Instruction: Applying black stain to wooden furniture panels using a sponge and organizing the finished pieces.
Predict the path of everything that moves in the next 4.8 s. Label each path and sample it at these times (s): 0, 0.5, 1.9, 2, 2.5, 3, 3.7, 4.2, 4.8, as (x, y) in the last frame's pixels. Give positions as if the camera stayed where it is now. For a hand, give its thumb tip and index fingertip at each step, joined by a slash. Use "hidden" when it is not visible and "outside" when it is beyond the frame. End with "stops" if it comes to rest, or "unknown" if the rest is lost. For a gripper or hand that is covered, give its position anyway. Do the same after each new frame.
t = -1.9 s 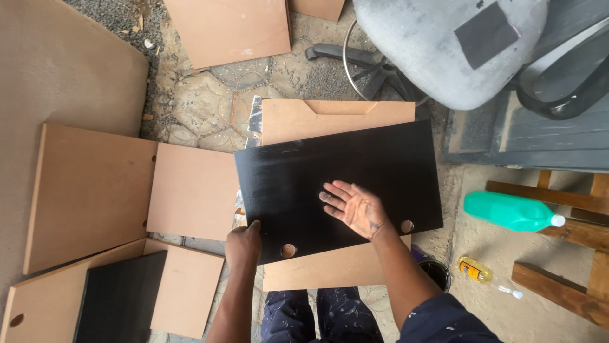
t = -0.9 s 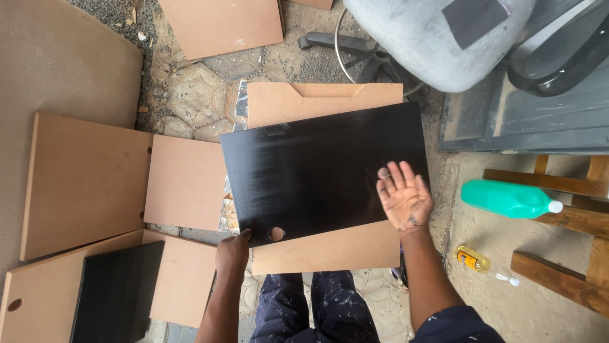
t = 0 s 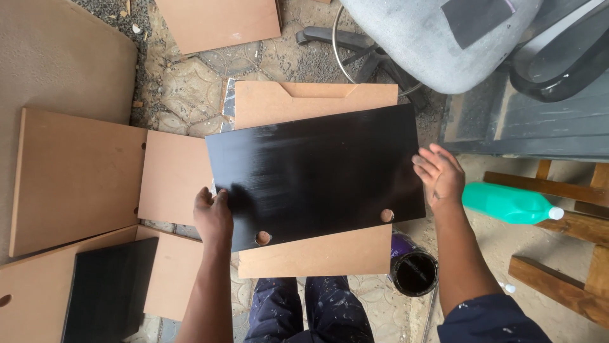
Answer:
black-stained wooden panel: (316, 177) (331, 190) (511, 324) (507, 339) outside outside (248, 213) (295, 201) (328, 189)
left hand: (222, 192)/(204, 190) (226, 189)/(217, 195) (309, 283)/(306, 285) (307, 288)/(304, 292) outside/(328, 312) (124, 341)/(146, 291) (141, 237)/(140, 235) (207, 225)/(212, 227) (248, 213)/(245, 215)
right hand: (438, 153)/(435, 144) (447, 168)/(433, 165) outside outside outside/(459, 305) (264, 280)/(284, 241) (344, 167)/(361, 158) (396, 161)/(408, 156) (415, 152)/(425, 142)

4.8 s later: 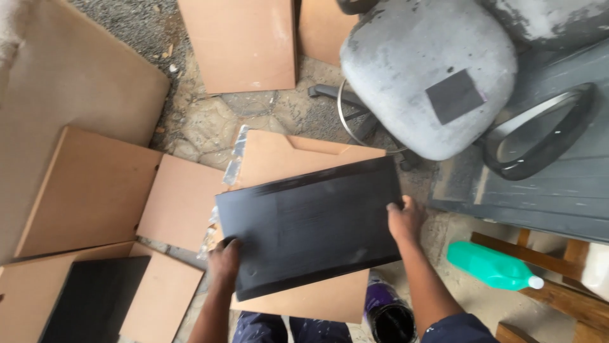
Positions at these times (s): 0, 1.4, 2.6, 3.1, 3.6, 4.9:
black-stained wooden panel: (310, 229) (322, 222) (312, 226) (306, 223) (308, 224) (319, 221)
dark sandpaper sheet: (455, 96) (363, 279) (286, 246) (283, 203) (264, 205) (289, 226)
left hand: (237, 242)/(234, 243) (352, 270)/(356, 266) (251, 278)/(247, 266) (223, 268)/(222, 258) (197, 257)/(199, 249) (228, 245)/(220, 244)
right hand: (392, 205)/(404, 197) (376, 285)/(364, 268) (252, 269)/(258, 241) (250, 220)/(249, 191) (239, 225)/(227, 197) (272, 243)/(271, 211)

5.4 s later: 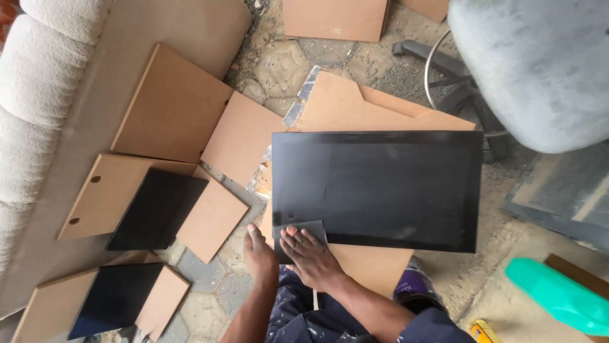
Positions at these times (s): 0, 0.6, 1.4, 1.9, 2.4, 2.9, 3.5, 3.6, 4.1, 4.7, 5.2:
dark sandpaper sheet: (301, 239) (386, 238) (587, 73) (587, 73) (587, 73) (587, 73) (587, 73) hidden hidden hidden hidden
left hand: (248, 229)/(252, 229) (319, 226)/(325, 226) unknown
right hand: (286, 267)/(279, 239) (402, 238)/(403, 237) (420, 253)/(416, 248) outside outside outside outside outside (405, 338)/(401, 341) (406, 325)/(405, 327) (405, 335)/(404, 328)

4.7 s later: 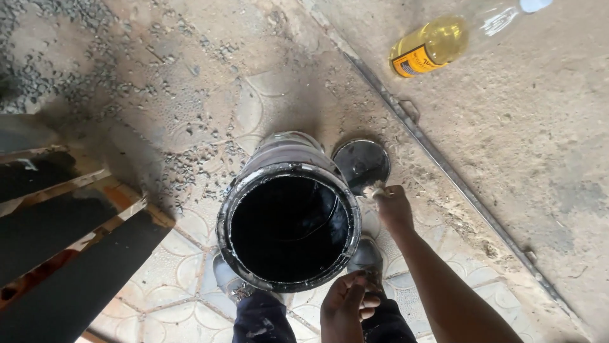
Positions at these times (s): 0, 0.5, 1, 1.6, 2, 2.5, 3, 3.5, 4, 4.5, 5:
purple can of black stain: (288, 223) (288, 223) (289, 220) (284, 226) (289, 238) (325, 228) (313, 238) (279, 228) (292, 223) (273, 235) (273, 235)
round black-stained sponge: (372, 186) (378, 194) (411, 209) (382, 209) (397, 216) (443, 194) (411, 190) (372, 192) (374, 188) (329, 235) (302, 279)
left hand: (362, 283)/(369, 277) (342, 280)/(348, 279) (236, 285)/(237, 265) (218, 278)/(217, 243) (223, 309)/(214, 259) (244, 325)/(247, 260) (261, 325)/(255, 276) (230, 301)/(225, 263) (267, 289)/(238, 260) (239, 302)/(229, 272) (235, 308)/(230, 282)
right hand: (376, 194)/(382, 193) (395, 199)/(388, 191) (410, 235)/(407, 229) (377, 235)/(374, 220) (397, 239)/(392, 237) (425, 220)/(422, 201) (411, 213)/(401, 191) (367, 219)/(361, 185) (380, 214)/(374, 197) (345, 264)/(338, 209) (320, 279)/(303, 241)

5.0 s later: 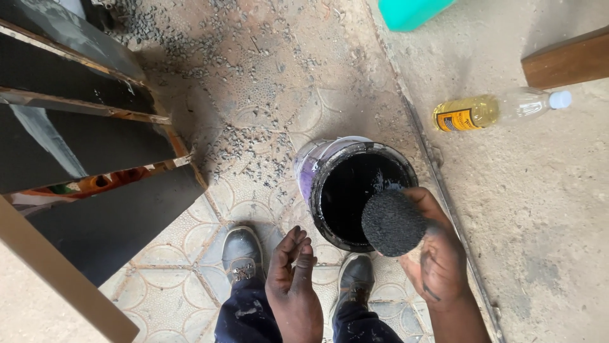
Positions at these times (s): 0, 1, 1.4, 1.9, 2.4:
round black-stained sponge: (394, 224) (382, 221) (399, 215) (411, 194) (400, 204)
left hand: (306, 248)/(298, 231) (312, 244)/(310, 233) stops
right hand: (411, 226)/(396, 200) (399, 213)/(397, 211) (415, 215)/(393, 215) (422, 223)/(417, 202) (417, 216)/(410, 198)

